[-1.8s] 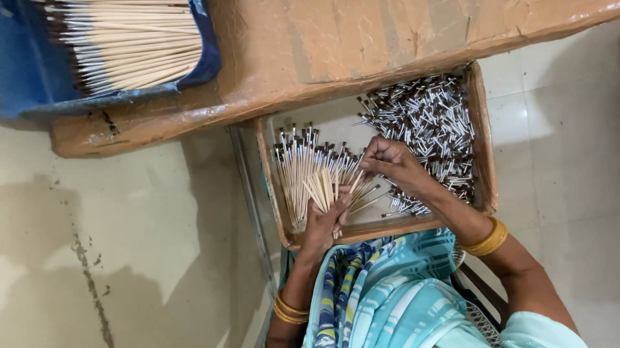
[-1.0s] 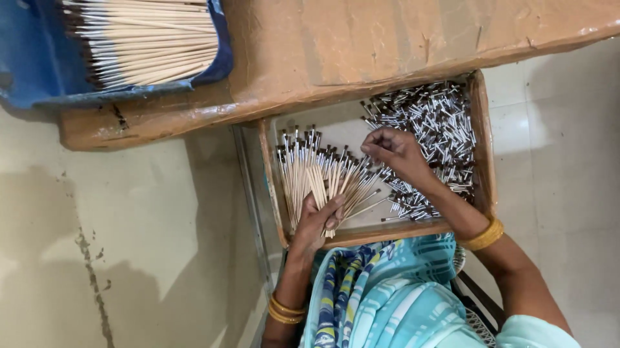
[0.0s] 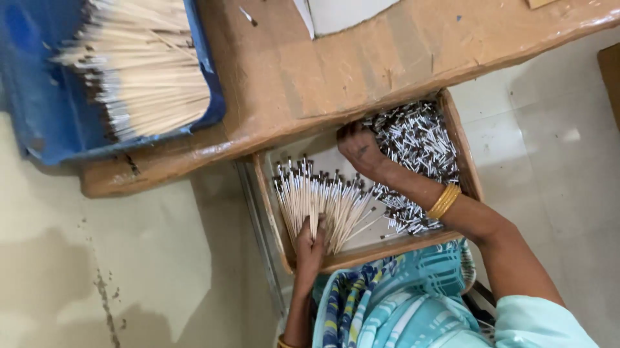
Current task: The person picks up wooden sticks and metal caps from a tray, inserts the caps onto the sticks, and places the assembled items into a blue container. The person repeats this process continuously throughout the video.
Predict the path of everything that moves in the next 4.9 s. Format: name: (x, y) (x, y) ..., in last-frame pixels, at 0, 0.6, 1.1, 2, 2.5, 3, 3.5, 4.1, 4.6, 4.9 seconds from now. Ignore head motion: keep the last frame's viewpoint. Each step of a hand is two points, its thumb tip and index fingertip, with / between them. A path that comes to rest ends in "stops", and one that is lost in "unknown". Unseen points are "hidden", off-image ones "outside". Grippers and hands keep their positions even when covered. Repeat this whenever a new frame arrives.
bunch of wooden sticks: (315, 215) (323, 211) (339, 216) (325, 210) (328, 212) (324, 217) (322, 212) (328, 215) (315, 213) (319, 212)
left hand: (322, 224)/(320, 213) (338, 213)/(340, 209) (342, 224)/(343, 207) (339, 207)/(345, 198) (345, 211)/(351, 202) (326, 225)/(322, 208) (338, 215)/(338, 202) (329, 220)/(329, 204) (326, 212)/(324, 202) (334, 212)/(333, 199)
right hand: (350, 148)/(350, 140) (356, 165)/(354, 168) (356, 183)/(358, 186) (362, 159)/(362, 158) (366, 166)/(366, 170) (349, 148)/(352, 143) (353, 169)/(352, 171) (345, 175)/(347, 176) (359, 141)/(352, 136) (358, 153)/(352, 141)

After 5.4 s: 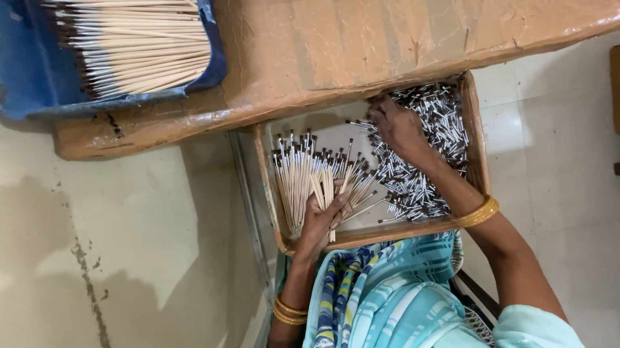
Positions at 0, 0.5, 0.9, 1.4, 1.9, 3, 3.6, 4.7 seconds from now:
bunch of wooden sticks: (325, 193) (334, 195) (341, 201) (320, 196) (328, 194) (323, 193) (341, 201) (326, 202)
left hand: (344, 195)/(345, 183) (349, 197)/(356, 187) (339, 208)/(339, 190) (330, 200)/(333, 193) (346, 200)/(350, 189) (338, 198)/(344, 192) (339, 211)/(340, 189) (345, 204)/(350, 196)
right hand: (373, 116)/(373, 103) (376, 151)/(375, 155) (362, 162)/(362, 163) (374, 132)/(371, 125) (371, 158)/(368, 163) (364, 146)/(365, 146) (355, 162)/(356, 166) (364, 171)/(365, 172)

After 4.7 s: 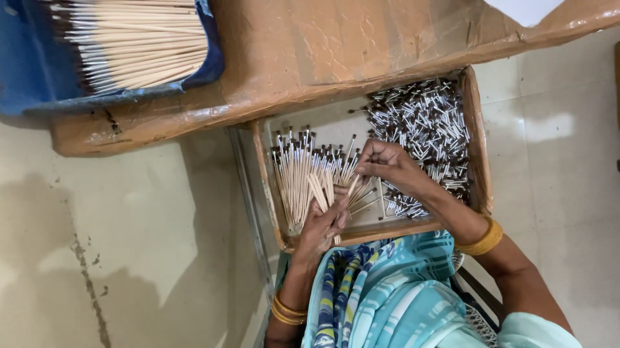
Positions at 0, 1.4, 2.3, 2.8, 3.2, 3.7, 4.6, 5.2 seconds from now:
bunch of wooden sticks: (325, 196) (306, 196) (320, 187) (328, 181) (339, 188) (315, 182) (327, 187) (316, 191)
metal cap with bristles: hidden hidden hidden (368, 149) (358, 164) hidden hidden hidden
left hand: (344, 198)/(349, 191) (319, 196)/(327, 192) (327, 195)/(332, 197) (342, 186)/(349, 179) (344, 193)/(345, 180) (323, 192)/(330, 188) (346, 193)/(352, 183) (324, 199)/(329, 196)
right hand: (362, 165)/(363, 166) (342, 157)/(340, 155) (365, 125)/(358, 109) (376, 141)/(371, 146) (362, 153)/(365, 157) (368, 108)/(368, 107) (368, 155)/(366, 157) (373, 126)/(365, 116)

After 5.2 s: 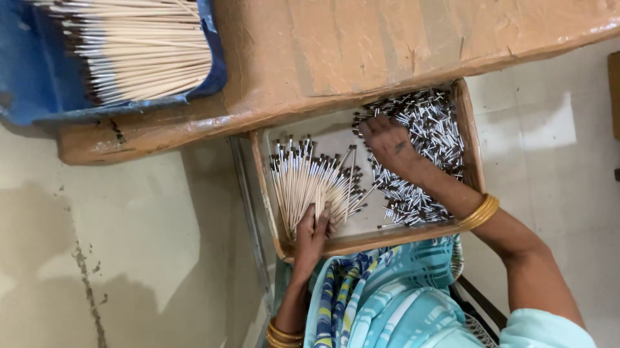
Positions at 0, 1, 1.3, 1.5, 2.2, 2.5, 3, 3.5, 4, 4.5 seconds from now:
bunch of wooden sticks: (320, 203) (330, 197) (328, 196) (327, 199) (332, 204) (312, 200) (330, 196) (336, 200) (320, 200) (336, 197)
metal cap with bristles: hidden hidden hidden hidden hidden hidden (359, 166) (355, 180) hidden hidden
left hand: (328, 211)/(332, 208) (331, 206)/(333, 194) (342, 202)/(344, 192) (344, 202)/(351, 194) (324, 216)/(324, 195) (319, 209)/(327, 203) (342, 199)/(351, 189) (345, 203)/(349, 197) (326, 206)/(333, 201) (344, 201)/(356, 193)
right hand: (375, 139)/(368, 129) (347, 150)/(343, 150) (361, 154)/(359, 155) (374, 159)/(371, 161) (355, 158)/(357, 158) (368, 134)/(360, 123) (367, 157)/(365, 156) (357, 170)/(358, 173) (359, 130)/(357, 123) (367, 164)/(364, 166)

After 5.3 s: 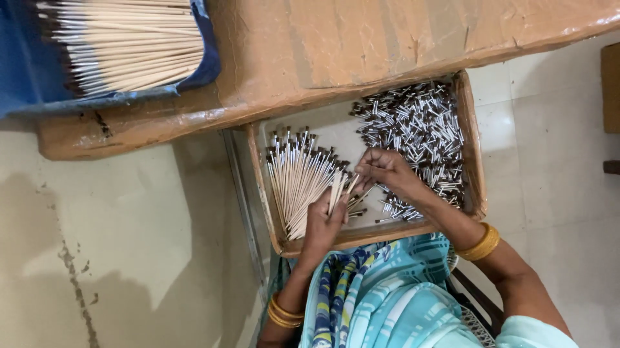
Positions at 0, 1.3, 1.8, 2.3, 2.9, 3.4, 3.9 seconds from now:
bunch of wooden sticks: (336, 193) (335, 190) (324, 189) (336, 186) (346, 188) (342, 189) (328, 192)
left hand: (346, 198)/(348, 193) (341, 195)/(349, 188) (323, 195)/(327, 183) (338, 193)/(341, 177) (347, 193)/(359, 184) (338, 196)/(339, 182) (328, 195)/(329, 182)
right hand: (360, 167)/(359, 171) (367, 155)/(364, 159) (381, 122)/(366, 111) (381, 115)/(380, 106) (375, 152)/(373, 155) (357, 155)/(356, 157) (362, 121)/(364, 114)

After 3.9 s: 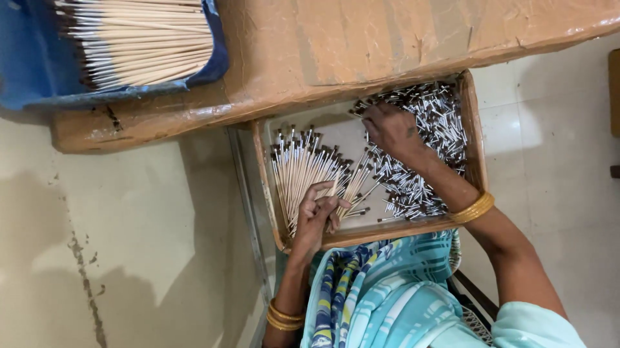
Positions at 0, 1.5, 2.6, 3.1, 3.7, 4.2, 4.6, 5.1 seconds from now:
left hand: (333, 197)/(334, 184) (355, 213)/(360, 201) unknown
right hand: (366, 124)/(369, 118) (377, 158)/(373, 147) (382, 152)/(380, 137) (395, 147)/(391, 137) outside outside outside unknown

